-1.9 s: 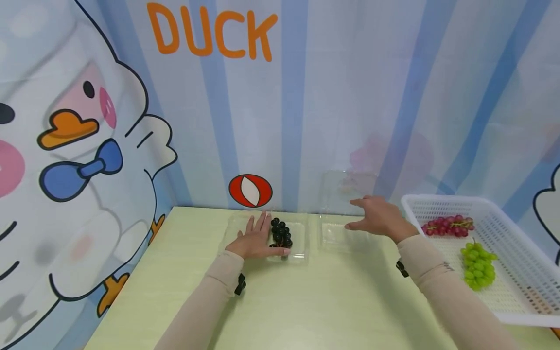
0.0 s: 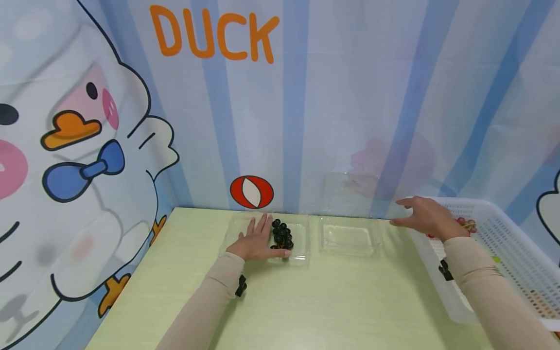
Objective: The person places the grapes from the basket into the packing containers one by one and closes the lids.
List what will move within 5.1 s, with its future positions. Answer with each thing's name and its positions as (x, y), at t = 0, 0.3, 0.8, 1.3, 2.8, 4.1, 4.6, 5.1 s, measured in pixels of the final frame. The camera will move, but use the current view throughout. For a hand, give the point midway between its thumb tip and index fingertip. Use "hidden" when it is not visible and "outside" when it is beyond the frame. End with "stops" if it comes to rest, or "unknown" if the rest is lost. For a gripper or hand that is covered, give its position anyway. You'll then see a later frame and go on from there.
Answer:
bunch of red grapes: (457, 227) (457, 227) (457, 227) (457, 227) (445, 228) (443, 233) stops
right hand: (382, 211) (389, 211) (406, 211) (421, 215) (441, 227) (435, 233) stops

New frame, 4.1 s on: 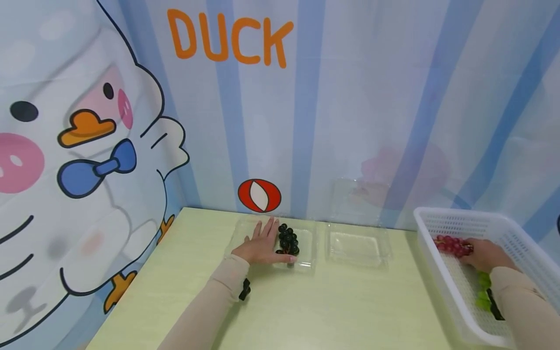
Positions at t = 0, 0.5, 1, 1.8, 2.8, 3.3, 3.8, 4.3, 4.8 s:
right hand: (447, 245) (447, 248) (448, 249) (447, 249) (448, 245) (450, 243) (454, 241) (461, 240) (463, 238)

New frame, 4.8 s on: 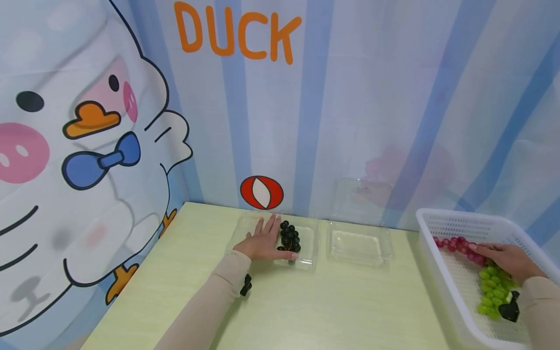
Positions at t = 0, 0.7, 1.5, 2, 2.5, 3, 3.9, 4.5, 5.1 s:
bunch of red grapes: (461, 248) (464, 246) (467, 245) (466, 242) (465, 237) (464, 233) (456, 226) (447, 222) (438, 218)
right hand: (464, 240) (465, 237) (463, 235) (462, 233) (462, 228) (463, 224) (448, 215) (439, 213) (428, 206)

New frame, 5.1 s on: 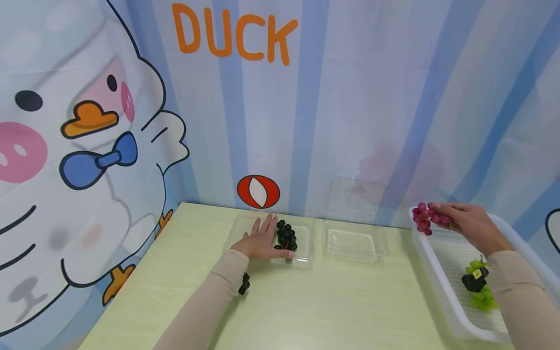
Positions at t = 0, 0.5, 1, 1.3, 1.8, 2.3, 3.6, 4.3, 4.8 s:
bunch of red grapes: (430, 216) (425, 209) (417, 205) (408, 201) (391, 201) (373, 203) (354, 206) (343, 208) (334, 211)
right hand: (421, 204) (419, 200) (415, 195) (406, 191) (387, 191) (371, 192) (351, 195) (340, 197) (333, 200)

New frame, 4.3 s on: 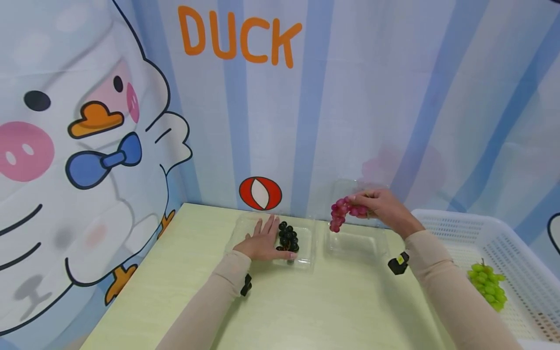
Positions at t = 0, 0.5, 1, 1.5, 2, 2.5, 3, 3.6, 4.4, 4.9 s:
bunch of red grapes: (345, 210) (336, 213) (324, 215) (314, 220) (309, 228) (312, 232) (310, 237) stops
right hand: (343, 199) (335, 201) (324, 204) (315, 208) (310, 213) (310, 217) (309, 222) (307, 224) (306, 220) (305, 219)

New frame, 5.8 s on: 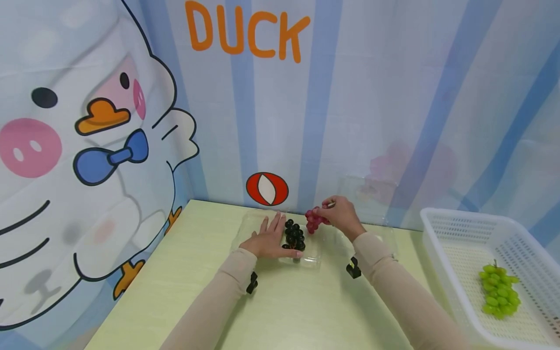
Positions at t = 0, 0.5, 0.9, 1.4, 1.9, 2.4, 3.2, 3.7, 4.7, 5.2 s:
bunch of red grapes: (314, 220) (312, 219) (309, 228) (309, 231) (308, 233) stops
right hand: (315, 206) (313, 207) (306, 223) (306, 226) (306, 228) (309, 233) (312, 229) (310, 234) stops

